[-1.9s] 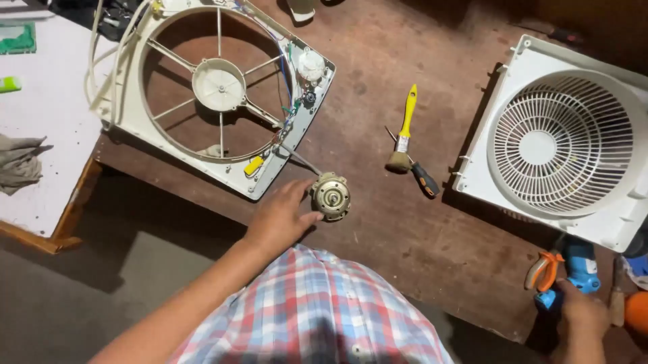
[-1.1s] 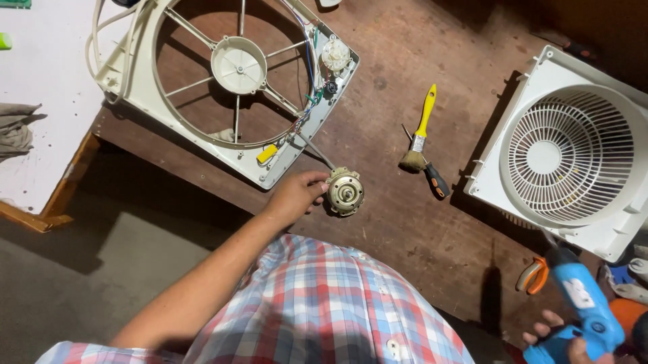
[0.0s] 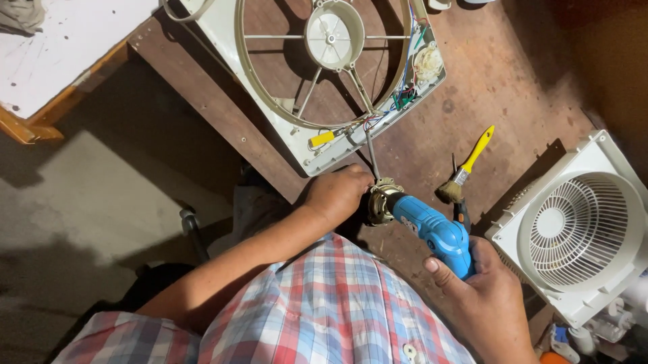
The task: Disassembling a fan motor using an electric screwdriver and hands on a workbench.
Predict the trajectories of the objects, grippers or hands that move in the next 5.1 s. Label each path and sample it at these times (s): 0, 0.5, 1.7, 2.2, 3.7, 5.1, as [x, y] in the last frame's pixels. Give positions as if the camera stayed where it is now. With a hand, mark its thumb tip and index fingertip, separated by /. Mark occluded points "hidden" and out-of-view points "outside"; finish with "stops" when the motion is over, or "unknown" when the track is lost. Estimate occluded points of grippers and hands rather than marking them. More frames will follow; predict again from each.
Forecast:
blue electric screwdriver: [433, 229] [426, 229] [441, 208] [422, 221] [431, 226] [463, 258]
left hand: [360, 191]/[369, 190] [358, 193]/[368, 191] [358, 192]/[368, 193] [363, 194]/[368, 194] [363, 190]/[367, 193] [357, 193]/[357, 199]
right hand: [431, 262]/[452, 259] [417, 263]/[456, 266] [454, 243]/[482, 233] [427, 258]/[455, 226] [428, 259]/[456, 240] [461, 283]/[469, 262]

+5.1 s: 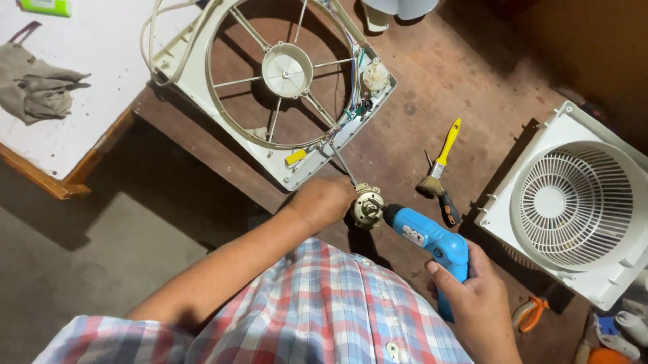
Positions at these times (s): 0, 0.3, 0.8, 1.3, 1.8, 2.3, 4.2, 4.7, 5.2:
blue electric screwdriver: [433, 241] [417, 239] [394, 225] [400, 224] [406, 220] [456, 260] hidden hidden [418, 265]
left hand: [341, 201]/[342, 207] [345, 197]/[341, 199] [348, 203]/[354, 190] [351, 202]/[356, 191] [349, 199]/[348, 200] [344, 199]/[346, 198] [352, 129]/[352, 133] [365, 49]/[369, 57] [425, 70]/[435, 68]
right hand: [432, 263]/[441, 244] [417, 266]/[433, 239] [396, 255]/[407, 228] [403, 252]/[413, 216] [410, 249]/[421, 217] [459, 275]/[460, 265] unknown

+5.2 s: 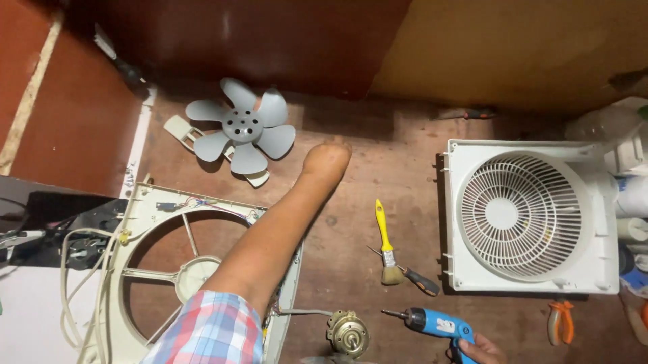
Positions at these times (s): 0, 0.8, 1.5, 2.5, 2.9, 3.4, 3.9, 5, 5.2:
blue electric screwdriver: [443, 326] [446, 316] [418, 338] [403, 334] [398, 332] [403, 334] [408, 332] [409, 337] [411, 337]
round metal fan motor: [348, 335] [352, 334] [362, 319] [365, 321] [364, 322] [361, 324] [360, 320] [357, 328] [357, 330]
left hand: [334, 158]/[341, 152] [363, 358]/[346, 311] [362, 345]/[351, 300] [361, 347]/[351, 307] [356, 343]/[352, 312] [350, 336]/[353, 299] [369, 305]/[364, 298] [355, 308]/[353, 305] [355, 309]/[353, 307]
right hand: [462, 339]/[452, 340] [456, 348]/[458, 330] outside/[426, 337] outside/[411, 335] outside/[410, 337] outside/[410, 332] outside/[420, 334] outside/[420, 338] outside/[423, 339]

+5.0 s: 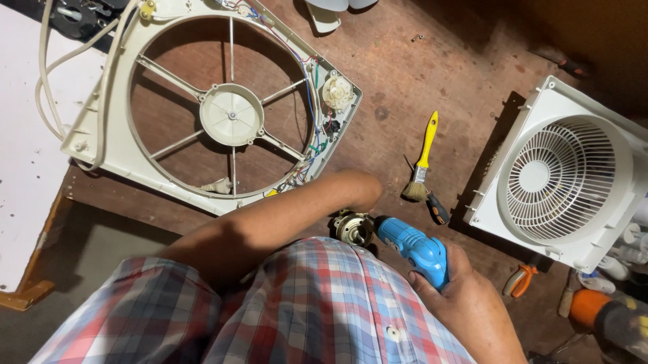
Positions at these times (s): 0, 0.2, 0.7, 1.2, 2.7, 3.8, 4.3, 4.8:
blue electric screwdriver: [415, 249] [418, 249] [443, 265] [441, 246] [457, 238] stops
round metal fan motor: [353, 229] [353, 230] [353, 232] [351, 232] [351, 238] [368, 251] [360, 244] [360, 244]
small metal screw: hidden hidden hidden hidden hidden [365, 199] [391, 124] [420, 42]
left hand: [365, 210]/[361, 207] [364, 210]/[359, 209] [362, 207]/[357, 211] [364, 203]/[349, 209] [360, 240]/[345, 227] [384, 209]/[368, 203] [397, 203]/[386, 182] [330, 262]/[326, 241]
right hand: [413, 279]/[434, 252] [416, 281]/[435, 254] [439, 290]/[450, 270] [443, 261]/[441, 251] [360, 205]/[351, 201] [374, 199]/[370, 199] [413, 72]/[411, 70] [458, 154]/[447, 146]

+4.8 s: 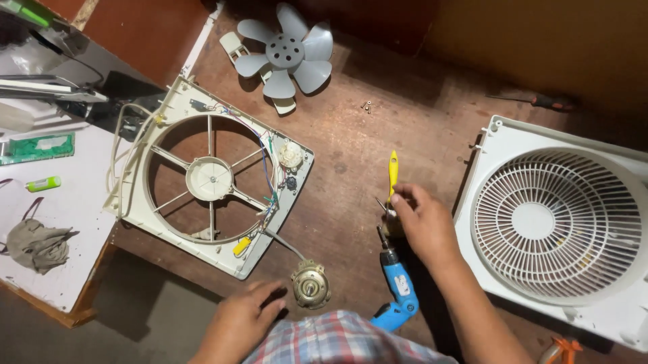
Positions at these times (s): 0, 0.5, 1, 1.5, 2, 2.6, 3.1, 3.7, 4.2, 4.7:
blue electric screwdriver: [400, 288] [396, 284] [373, 336] [345, 321] [346, 306] [335, 300] [329, 292] [334, 296] stops
round metal fan motor: [310, 286] [317, 287] [316, 265] [306, 270] [308, 275] [309, 277] [308, 277] [310, 278] [307, 275] [305, 274]
left hand: [282, 304]/[284, 285] [299, 305]/[331, 270] [310, 289]/[327, 246] [296, 273]/[329, 250] [315, 252]/[335, 263] [319, 258]/[329, 267] [318, 258]/[322, 266] [320, 258]/[321, 265] [317, 256]/[318, 262] [312, 252]/[327, 263]
right hand: [395, 198]/[394, 191] [379, 295]/[412, 296] [369, 356]/[385, 352] [338, 347]/[378, 343] [339, 338]/[379, 331] [332, 343]/[364, 333] [328, 332]/[356, 307] [332, 335]/[361, 309] [334, 338]/[363, 315] [327, 331]/[358, 306]

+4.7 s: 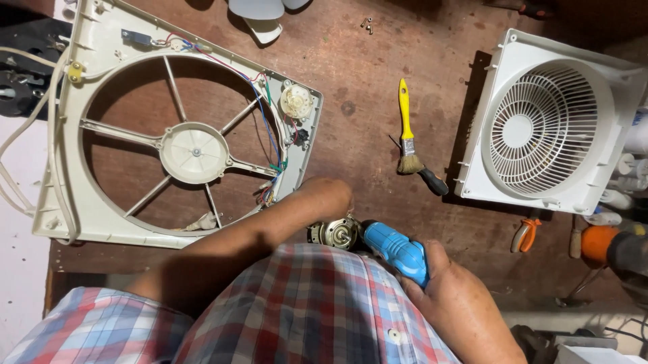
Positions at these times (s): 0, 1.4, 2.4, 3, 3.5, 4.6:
blue electric screwdriver: [396, 250] [448, 212] stops
round metal fan motor: [335, 234] [344, 244] [334, 240] [334, 235] [337, 236] hidden
left hand: [337, 209]/[350, 215] [330, 265]/[343, 226] [334, 241]/[331, 227] [333, 240]/[329, 227] [338, 242]/[335, 230] [348, 230]/[342, 223]
right hand: [402, 284]/[419, 252] [367, 238]/[352, 230] [345, 234]/[336, 228] stops

